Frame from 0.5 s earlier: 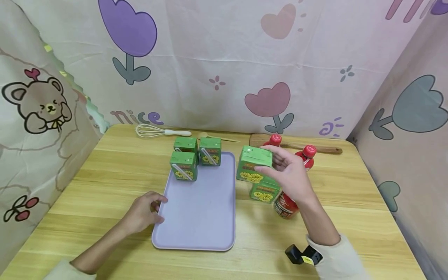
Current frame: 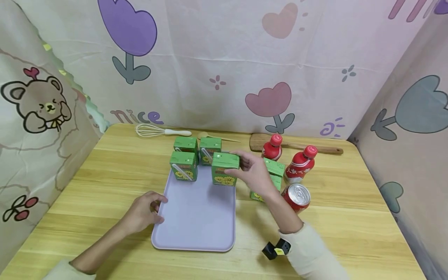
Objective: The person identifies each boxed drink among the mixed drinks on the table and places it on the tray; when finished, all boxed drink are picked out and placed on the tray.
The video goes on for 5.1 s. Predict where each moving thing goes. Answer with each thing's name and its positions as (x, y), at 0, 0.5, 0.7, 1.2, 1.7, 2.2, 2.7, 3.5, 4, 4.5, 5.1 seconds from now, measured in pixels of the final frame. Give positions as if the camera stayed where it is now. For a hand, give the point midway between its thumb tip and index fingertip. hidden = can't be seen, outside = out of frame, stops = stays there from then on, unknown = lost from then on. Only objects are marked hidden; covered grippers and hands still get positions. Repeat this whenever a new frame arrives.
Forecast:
green drink carton: (225, 169) (211, 169) stops
right hand: (222, 162) (207, 163) (205, 163) (204, 161) (218, 164) (248, 176) (262, 182) (265, 187) (263, 186) (261, 186) (258, 181)

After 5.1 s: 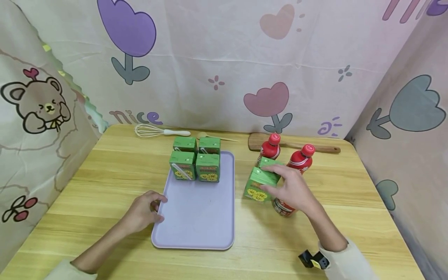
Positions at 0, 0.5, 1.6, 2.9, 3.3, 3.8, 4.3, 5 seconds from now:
green drink carton: (260, 185) (250, 184) (209, 186) (178, 186) stops
right hand: (257, 180) (245, 178) (201, 179) (167, 181) (166, 179) (177, 179) (228, 169) (268, 165)

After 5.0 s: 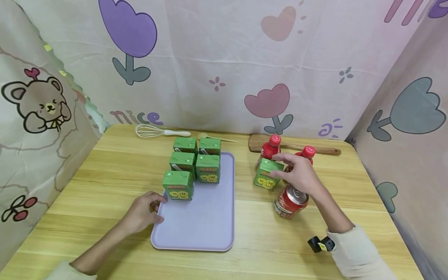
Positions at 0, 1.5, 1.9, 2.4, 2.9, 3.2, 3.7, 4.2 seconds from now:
green drink carton: (268, 174) (269, 173) (269, 173) (261, 173) (243, 178) (234, 180) (217, 184) hidden
right hand: (268, 167) (269, 169) (269, 168) (258, 170) (239, 174) (230, 176) (213, 179) unknown

